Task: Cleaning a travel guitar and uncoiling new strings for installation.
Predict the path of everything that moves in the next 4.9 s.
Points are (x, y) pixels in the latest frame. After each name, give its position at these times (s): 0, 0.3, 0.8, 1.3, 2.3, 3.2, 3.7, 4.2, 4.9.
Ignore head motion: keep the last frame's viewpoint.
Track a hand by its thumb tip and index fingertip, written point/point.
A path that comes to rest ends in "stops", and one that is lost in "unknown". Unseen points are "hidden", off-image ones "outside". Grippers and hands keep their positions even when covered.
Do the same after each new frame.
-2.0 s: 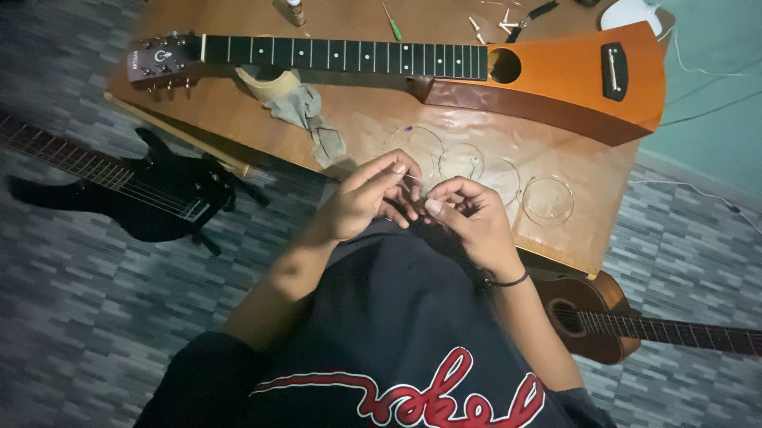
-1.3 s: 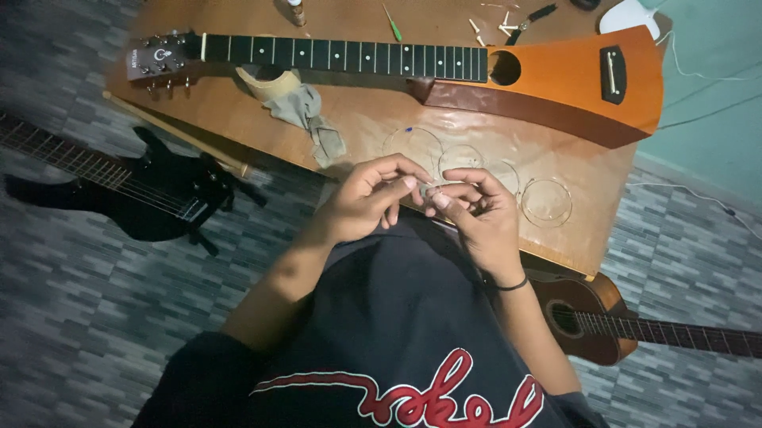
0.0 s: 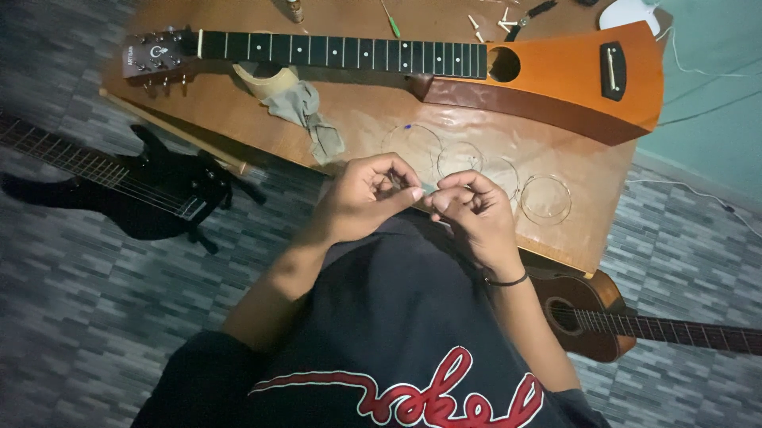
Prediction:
thin metal guitar string: (417, 200) (412, 198) (414, 198) (417, 201) (411, 204) (413, 207) (417, 210) (427, 222) (419, 211)
left hand: (417, 191)/(419, 187) (416, 183)/(417, 180) (415, 179)/(417, 179) (422, 190)/(425, 185) (415, 184)/(418, 189) (422, 193)/(422, 196) (422, 207)/(425, 190) (419, 224)/(415, 224) (412, 191)/(412, 185)
right hand: (435, 201)/(442, 184) (430, 209)/(443, 180) (433, 206)/(448, 180) (434, 191)/(436, 183) (438, 205)/(434, 209) (436, 188)/(433, 192) (434, 204)/(434, 210) (438, 203)/(443, 218) (445, 191)/(448, 206)

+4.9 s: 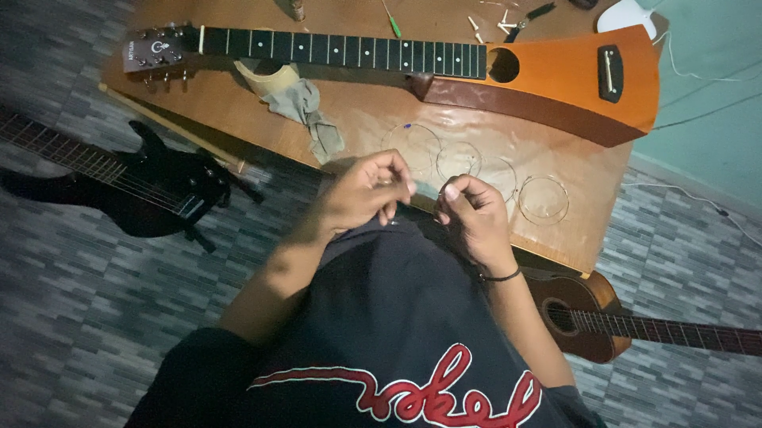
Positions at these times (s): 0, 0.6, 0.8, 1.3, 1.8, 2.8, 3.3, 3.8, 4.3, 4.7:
thin metal guitar string: (419, 208) (421, 227) (424, 215) (419, 209) (419, 206) (427, 211) (433, 220) (427, 216) (430, 199) (426, 192)
left hand: (412, 189)/(412, 183) (411, 216)/(418, 211) (424, 219)/(400, 202) (422, 203)/(391, 191) (402, 160)/(410, 168) (404, 182)/(426, 181) (421, 213)/(433, 209) (406, 185)/(430, 203) (391, 167)/(419, 165) (382, 167)/(418, 166)
right hand: (445, 189)/(447, 204) (443, 186)/(443, 200) (443, 184)/(443, 196) (436, 185)/(436, 200) (449, 181)/(447, 195) (460, 175)/(457, 190) (458, 181)/(457, 195) (457, 178)/(453, 192) (479, 168)/(471, 180) (468, 178)/(463, 178)

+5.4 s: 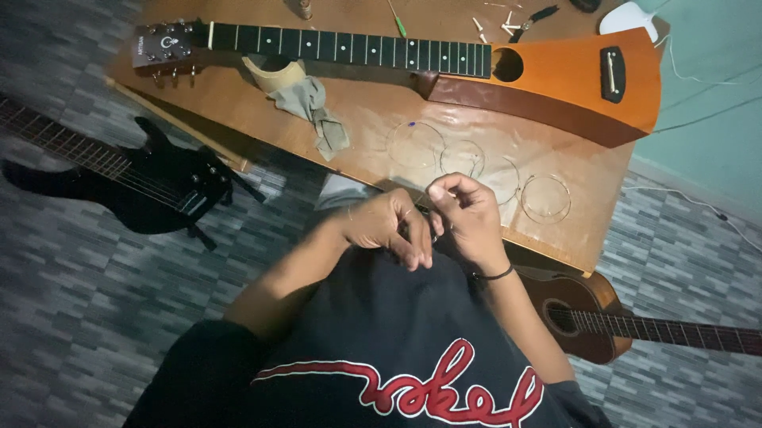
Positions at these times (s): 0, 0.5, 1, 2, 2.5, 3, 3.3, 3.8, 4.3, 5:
thin metal guitar string: (411, 214) (441, 196) (433, 214) (406, 195) (414, 195) (415, 193) (410, 213) (420, 210) stops
left hand: (418, 267)/(425, 254) (392, 174)/(431, 173) (425, 198)/(451, 204) (375, 144)/(388, 154) (371, 149)/(399, 177) (296, 125)/(371, 167) (303, 156)/(419, 182) (345, 162)/(419, 178) (421, 179)/(428, 172) (432, 189)/(432, 181)
right hand: (434, 191)/(434, 195) (473, 166)/(469, 173) (471, 171)/(468, 178) (447, 174)/(444, 177) (459, 168)/(456, 172) (478, 171)/(466, 177) (435, 185)/(425, 183) (439, 183)/(441, 174) (457, 170)/(461, 167) (451, 174)/(457, 177)

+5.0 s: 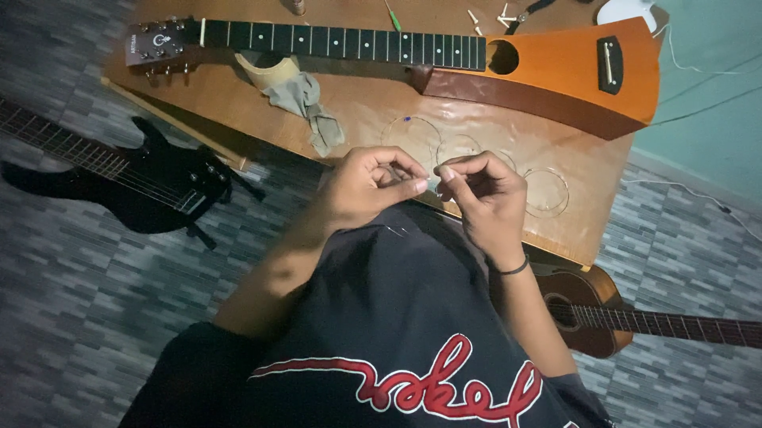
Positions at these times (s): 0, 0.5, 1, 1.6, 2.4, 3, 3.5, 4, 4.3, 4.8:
thin metal guitar string: (417, 204) (415, 206) (413, 212) (414, 217) (413, 219) (411, 220) (411, 219) (410, 223) (412, 225) (411, 232)
left hand: (424, 186)/(425, 178) (424, 182)/(426, 179) (424, 191)/(420, 187) (432, 192)/(423, 185) (421, 183)/(411, 183) (423, 195)/(414, 189) (420, 182)/(415, 182) (422, 191)/(413, 186) (430, 202)/(413, 188) (428, 203)/(407, 193)
right hand: (443, 171)/(449, 173) (437, 178)/(453, 180) (428, 195)/(451, 193) (427, 198)/(450, 198) (436, 190)/(458, 191) (434, 186)/(453, 186) (433, 175)/(452, 180) (434, 177)/(453, 183) (435, 180)/(454, 186) (427, 181)/(447, 188)

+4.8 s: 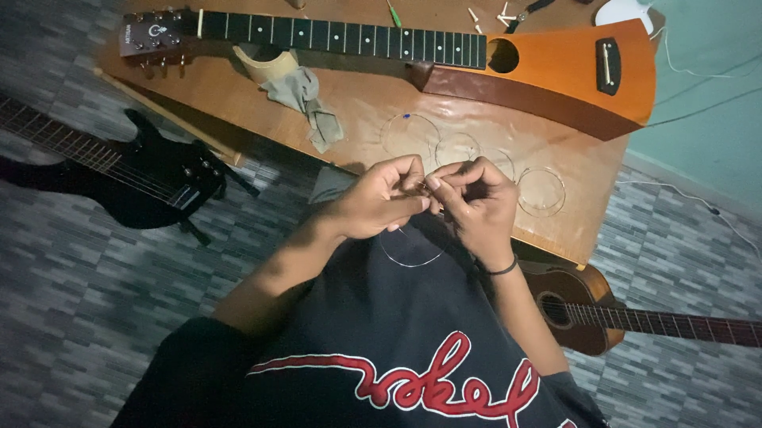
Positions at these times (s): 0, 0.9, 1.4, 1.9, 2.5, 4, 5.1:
thin metal guitar string: (412, 231) (416, 220) (423, 212) (391, 138) (281, 101) (400, 208) (595, 24)
left hand: (429, 202)/(409, 191) (418, 188)/(389, 187) (349, 123)/(352, 137) (270, 86)/(285, 122) (222, 84)/(253, 82) (418, 190)/(390, 208) (600, 27)/(593, 8)
right hand: (429, 179)/(448, 186) (454, 164)/(469, 176) (512, 152)/(510, 166) (501, 165)/(506, 171) (370, 217)/(376, 215) (418, 211)/(415, 177) (595, 31)/(600, 30)

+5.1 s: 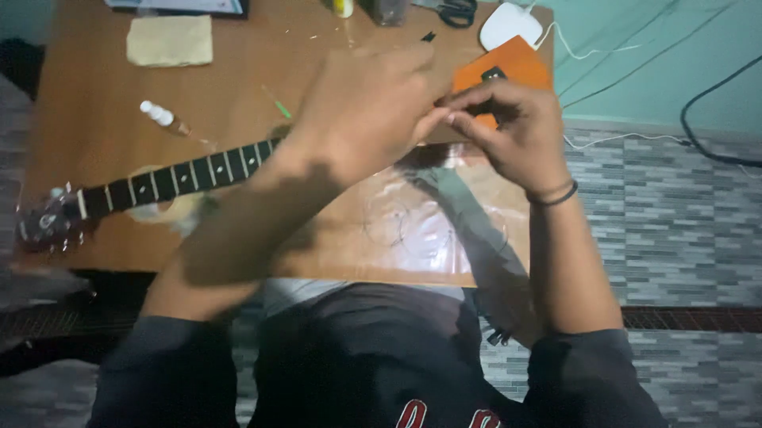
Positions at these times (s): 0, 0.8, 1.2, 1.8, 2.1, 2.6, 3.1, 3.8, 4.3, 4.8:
thin metal guitar string: (443, 111) (493, 60) (495, 63) (493, 60) (489, 65) (482, 70) (454, 91) hidden hidden (467, 77)
white bridge pin: (356, 76) (356, 76) (356, 76) (356, 76) (356, 76) (356, 76) (356, 76) (381, 39) outside (547, 63)
left hand: (447, 115)/(434, 99) (486, 56)/(475, 62) (491, 60)/(482, 68) (489, 55)/(479, 64) (481, 63)/(475, 75) (474, 68)/(464, 86) (449, 96)/(442, 94) (418, 94)/(421, 94) (451, 90)/(448, 94) (453, 78)/(457, 84)
right hand: (447, 114)/(451, 111) (499, 65)/(503, 65) (507, 67)/(509, 68) (509, 70)/(507, 70) (502, 76)/(498, 71) (494, 85)/(490, 73) (435, 35)/(438, 29) (340, 89)/(325, 67) outside (543, 68)/(547, 56)

